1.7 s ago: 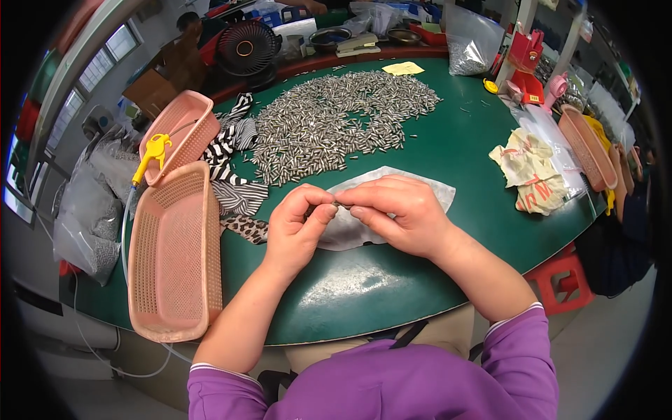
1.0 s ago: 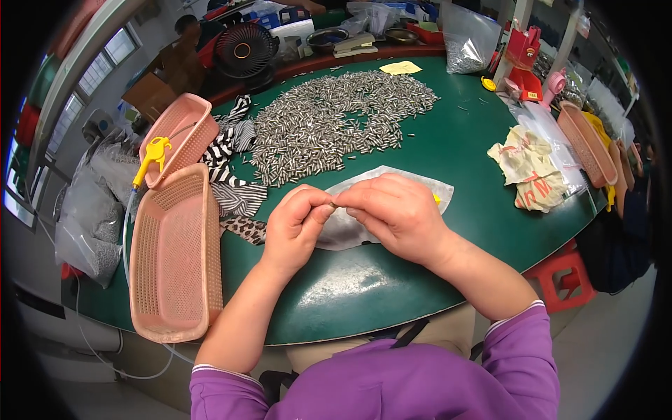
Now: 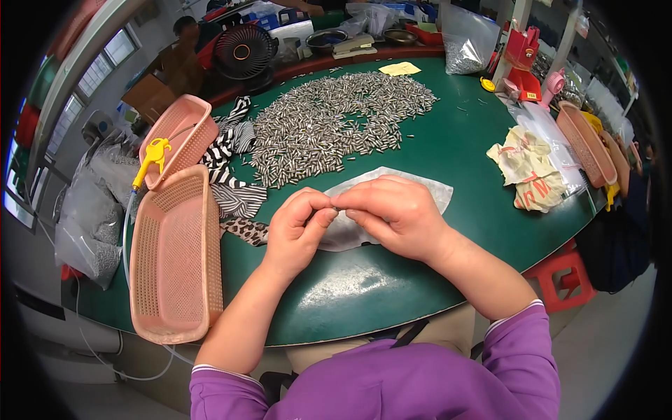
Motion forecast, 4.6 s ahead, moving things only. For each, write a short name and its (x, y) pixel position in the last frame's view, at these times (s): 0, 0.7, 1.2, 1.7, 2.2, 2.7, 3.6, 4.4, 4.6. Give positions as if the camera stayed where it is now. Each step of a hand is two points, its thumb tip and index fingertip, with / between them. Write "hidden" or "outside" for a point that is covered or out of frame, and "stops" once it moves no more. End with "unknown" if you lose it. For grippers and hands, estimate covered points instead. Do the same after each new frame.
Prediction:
handful of small metal cylinders: (336, 209) (320, 208) (333, 209) (333, 207) (333, 208) (329, 205) (338, 211) (339, 208) (340, 203)
right hand: (353, 213)/(341, 200) (352, 211)/(341, 196) (355, 216)/(342, 202) (351, 207)/(343, 197) (350, 214)/(342, 202) (353, 204)/(344, 192) (358, 197)/(351, 189) (352, 210)/(342, 199) (351, 205)/(343, 195)

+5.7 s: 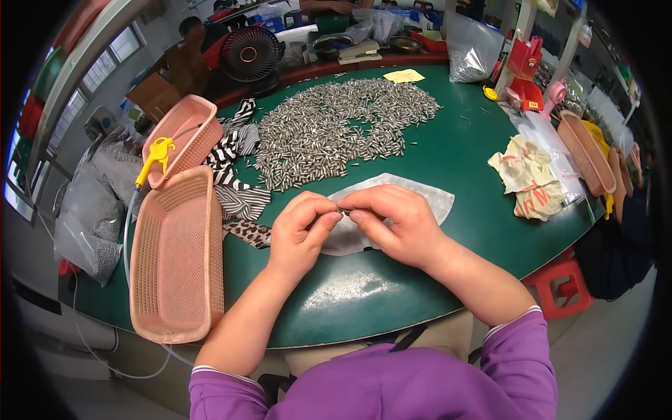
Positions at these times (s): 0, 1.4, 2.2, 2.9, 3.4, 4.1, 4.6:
yellow utility knife: hidden hidden hidden (381, 186) (388, 172) (390, 182) (362, 143)
handful of small metal cylinders: (343, 211) (342, 207) (344, 212) hidden hidden (183, 268) (183, 268)
left hand: (338, 215)/(335, 210) (335, 209)/(341, 214) (345, 217)/(346, 216) (280, 199)/(290, 203) (187, 229)/(184, 224) (321, 206)/(315, 210) (321, 205)/(325, 208)
right hand: (354, 214)/(348, 204) (357, 210)/(349, 200) (365, 192)/(356, 174) (363, 189)/(364, 183) (371, 171)/(369, 153) (367, 187)/(378, 182) (359, 156)/(356, 140)

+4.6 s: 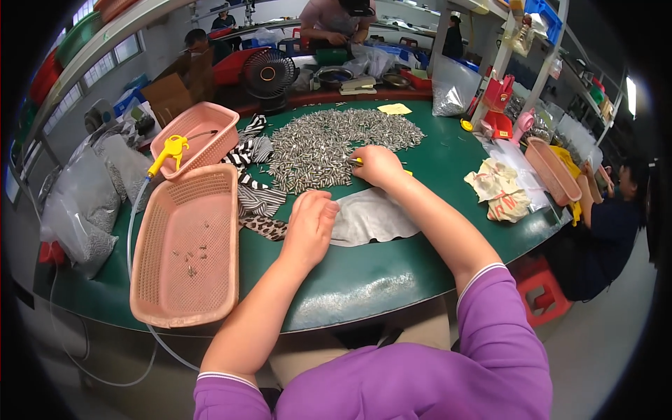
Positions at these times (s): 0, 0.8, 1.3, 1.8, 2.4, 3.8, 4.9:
yellow utility knife: (359, 162) (378, 196) (381, 216) (374, 208) hidden (422, 214) hidden
small metal cylinders: (350, 161) (357, 195) (350, 220) (341, 214) (344, 220) (341, 218) (341, 214)
left hand: (333, 203)/(333, 209) (342, 221)/(342, 213) (348, 228)/(347, 219) (343, 225)/(338, 216) (343, 226)/(339, 220) (338, 223)/(335, 216) (338, 220)/(337, 218)
right hand: (356, 172)/(353, 159) (360, 199)/(350, 184) (358, 222)/(348, 197) (366, 214)/(358, 203) (361, 225)/(353, 213) (357, 222)/(350, 212) (359, 219)/(352, 207)

